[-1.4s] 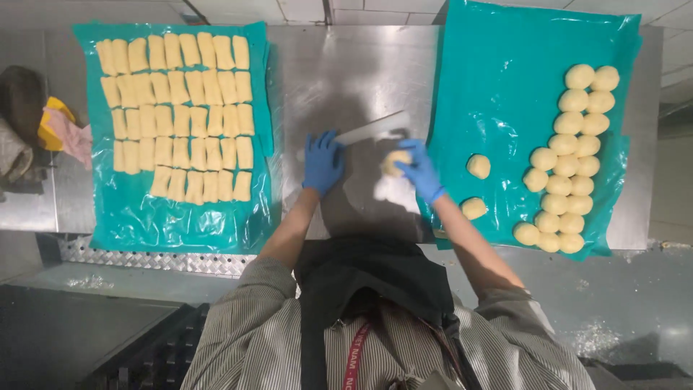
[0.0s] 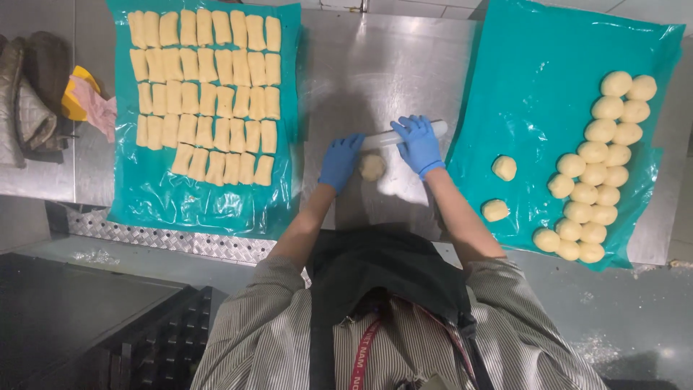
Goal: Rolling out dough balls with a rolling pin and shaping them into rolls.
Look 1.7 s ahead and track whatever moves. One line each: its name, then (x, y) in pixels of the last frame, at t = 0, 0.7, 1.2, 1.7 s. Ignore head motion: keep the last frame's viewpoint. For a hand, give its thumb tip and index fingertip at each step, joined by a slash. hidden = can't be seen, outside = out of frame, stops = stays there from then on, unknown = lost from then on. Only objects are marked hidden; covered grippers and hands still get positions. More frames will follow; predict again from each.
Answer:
white rolling pin: (390, 138) (369, 170) (364, 131) (369, 153)
left hand: (350, 154)/(361, 134) (349, 182)/(346, 158) (341, 107)/(333, 79) (345, 115)/(334, 85)
right hand: (399, 143)/(391, 122) (386, 171)/(389, 144) (382, 145)/(375, 124) (382, 122)/(377, 110)

